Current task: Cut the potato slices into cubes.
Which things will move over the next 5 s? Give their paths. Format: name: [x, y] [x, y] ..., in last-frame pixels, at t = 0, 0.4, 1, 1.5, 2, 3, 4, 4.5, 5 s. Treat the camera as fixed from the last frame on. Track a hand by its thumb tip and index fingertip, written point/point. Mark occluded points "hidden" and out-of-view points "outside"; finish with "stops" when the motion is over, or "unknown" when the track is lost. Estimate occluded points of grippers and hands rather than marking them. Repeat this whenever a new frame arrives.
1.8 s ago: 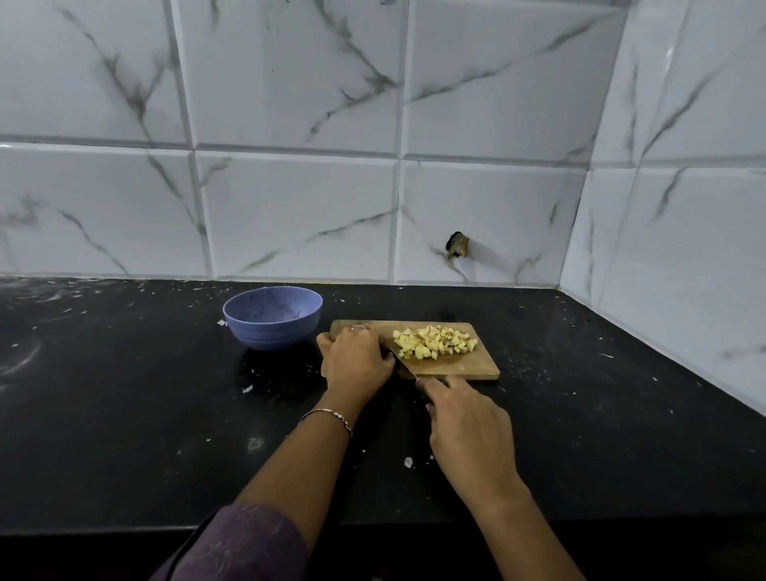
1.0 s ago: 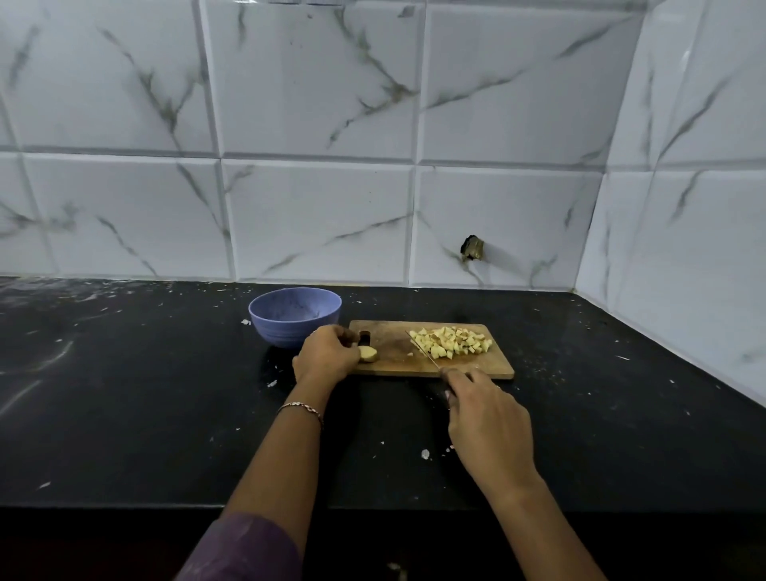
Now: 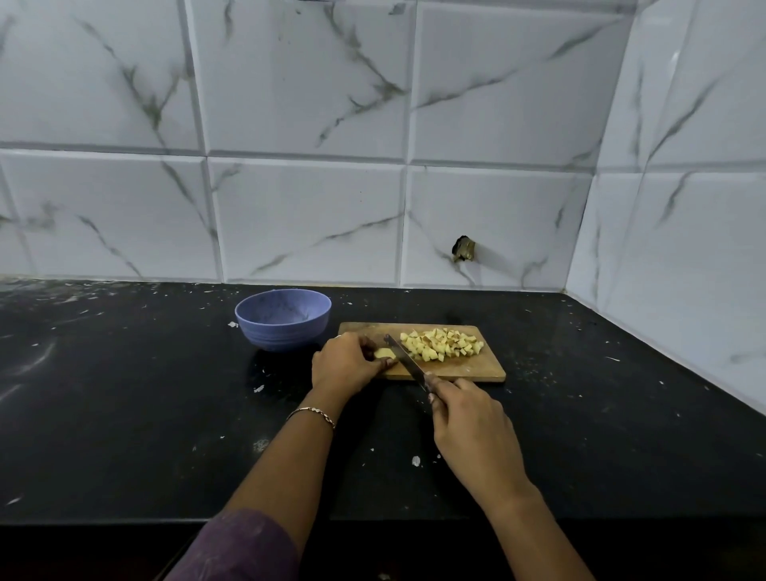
black-handled kitchen knife: [413, 368] [407, 367] [400, 362] [405, 371] [393, 363] [394, 372] [389, 369] [388, 369] [380, 362]
left hand: [392, 355]/[375, 346] [389, 357]/[376, 347] [391, 357]/[375, 349] [387, 359]/[372, 351] [388, 357]/[373, 351] [381, 362]/[370, 353] [375, 361]/[370, 356] stops
right hand: [427, 386]/[423, 353] [418, 389]/[408, 354] [409, 399]/[402, 357] [413, 397]/[411, 368] [399, 399]/[394, 379] [401, 401]/[396, 378] [396, 392]/[391, 375] [396, 396]/[389, 376] [389, 389]/[383, 372]

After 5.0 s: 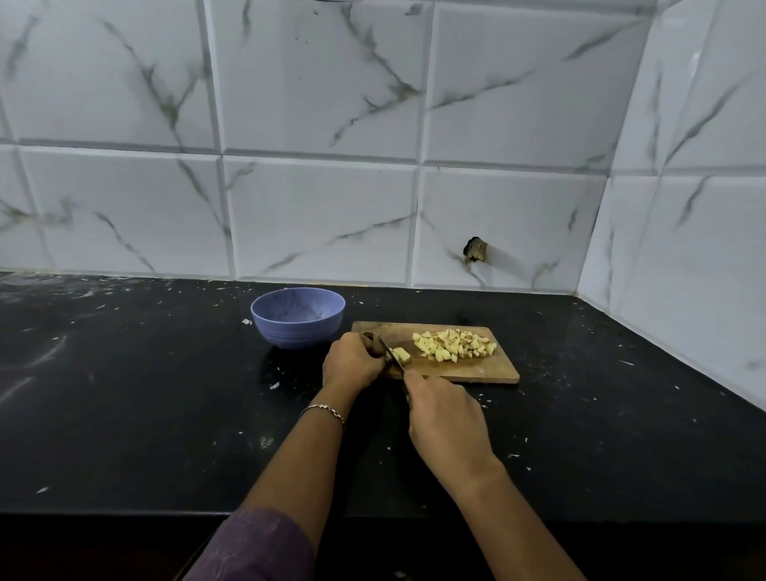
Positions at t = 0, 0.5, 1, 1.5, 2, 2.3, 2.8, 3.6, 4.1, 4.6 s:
black-handled kitchen knife: [396, 362] [434, 358] [441, 358] [443, 361] [438, 365] [436, 367] [429, 365] [426, 367] [434, 364] [433, 365]
left hand: [391, 356]/[382, 357] [396, 352]/[391, 338] [407, 357]/[411, 340] [402, 350]/[394, 341] [405, 352]/[403, 345] [411, 349]/[400, 359] [407, 348]/[399, 360] [408, 350]/[402, 357] [401, 346]/[404, 345] [391, 351]/[380, 344]
right hand: [405, 389]/[399, 371] [445, 371]/[447, 353] [453, 374]/[460, 346] [456, 375]/[463, 347] [451, 380]/[448, 358] [448, 382]/[445, 354] [442, 388]/[435, 354] [439, 389]/[433, 351] [450, 387]/[446, 347] [456, 386]/[447, 348]

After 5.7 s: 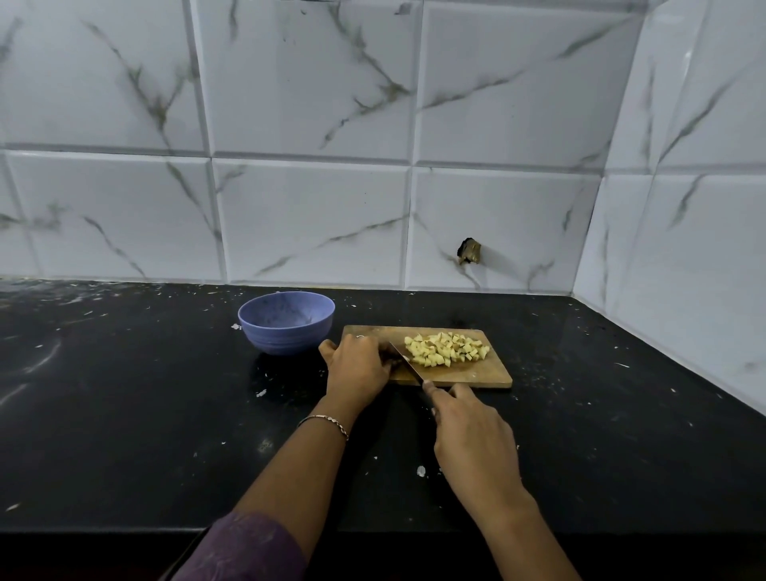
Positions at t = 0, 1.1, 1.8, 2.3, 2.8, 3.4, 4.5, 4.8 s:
potato strip: hidden hidden hidden [373, 366] [368, 364] [381, 367] [393, 362] [392, 362]
left hand: [390, 350]/[390, 346] [391, 353]/[384, 340] [389, 353]/[384, 337] [354, 345]/[357, 330] [379, 362]/[355, 352] [378, 360]/[368, 352] [382, 351]/[378, 354] [380, 353]/[379, 356]

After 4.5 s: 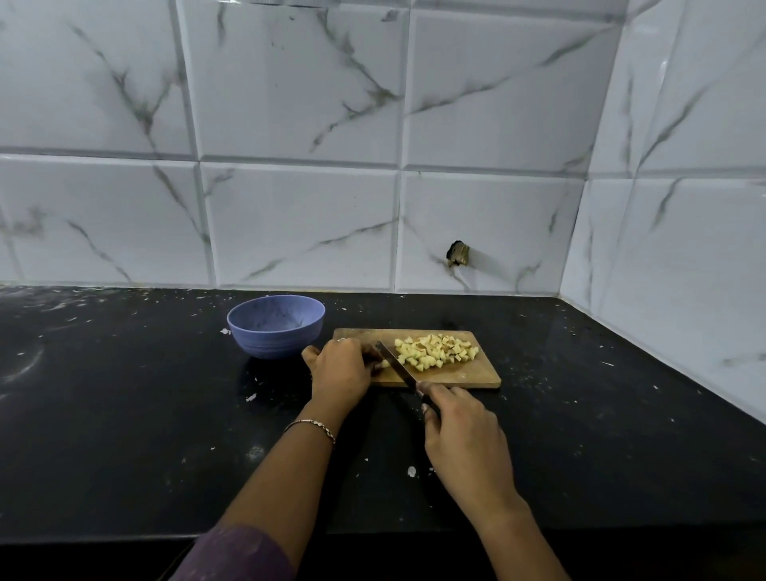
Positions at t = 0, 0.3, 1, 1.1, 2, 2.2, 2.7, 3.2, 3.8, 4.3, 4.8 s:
black-handled kitchen knife: [405, 374] [402, 375] [401, 376] [401, 378] [401, 378] [400, 378] [400, 373] [405, 378] [403, 377] [420, 376] [420, 374]
potato strip: hidden hidden hidden hidden hidden hidden hidden [350, 369] [379, 365] [383, 366] [386, 366]
left hand: [372, 353]/[368, 356] [370, 355]/[369, 358] [368, 355]/[371, 351] [370, 354]/[373, 350] [372, 357]/[366, 354] [373, 356]/[368, 352] [345, 350]/[359, 343] [340, 362]/[357, 355] [365, 359]/[368, 353] [358, 359]/[378, 352] [386, 358]/[376, 353]
right hand: [419, 399]/[414, 363] [418, 401]/[412, 359] [417, 398]/[411, 361] [417, 400]/[411, 360] [417, 397]/[410, 362] [419, 398]/[410, 365] [419, 397]/[413, 365] [423, 399]/[418, 369] [421, 395]/[417, 361] [434, 396]/[433, 371] [434, 395]/[433, 369]

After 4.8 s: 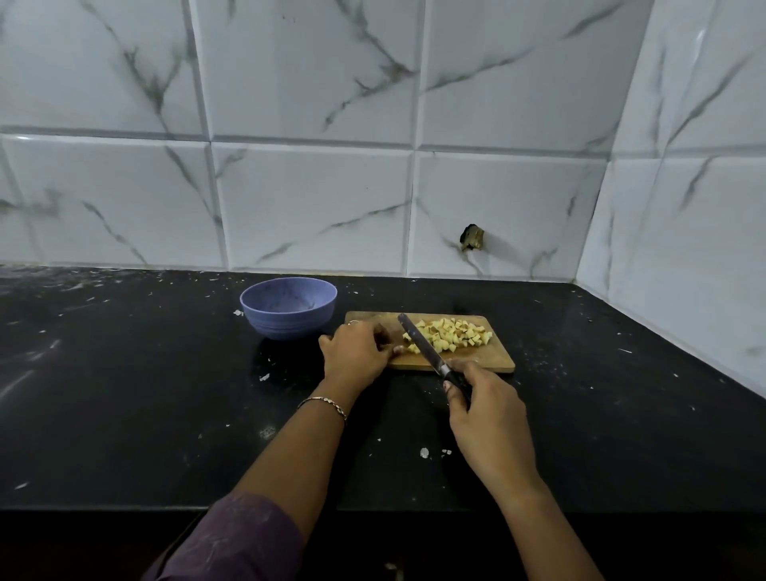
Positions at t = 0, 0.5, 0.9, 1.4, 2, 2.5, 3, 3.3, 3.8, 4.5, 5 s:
black-handled kitchen knife: [433, 357] [432, 356] [431, 359] [419, 359] [418, 355] [418, 359] [418, 353] [416, 361] [420, 350] stops
potato strip: hidden hidden hidden hidden hidden hidden hidden hidden hidden [365, 350] [389, 346]
left hand: [398, 341]/[388, 336] [377, 341]/[378, 331] [387, 340]/[390, 330] [388, 338]/[390, 333] [391, 337]/[395, 334] [390, 334]/[395, 325] [389, 339]/[391, 328] [391, 339]/[389, 330] [380, 340]/[386, 331] [359, 355]/[374, 348] [382, 340]/[375, 338]
right hand: [447, 378]/[446, 353] [447, 378]/[446, 352] [446, 379]/[443, 346] [435, 380]/[430, 344] [436, 382]/[428, 342] [433, 378]/[427, 343] [434, 377]/[430, 340] [431, 377]/[425, 343] [439, 379]/[432, 340] [438, 380]/[430, 347] [439, 379]/[434, 347]

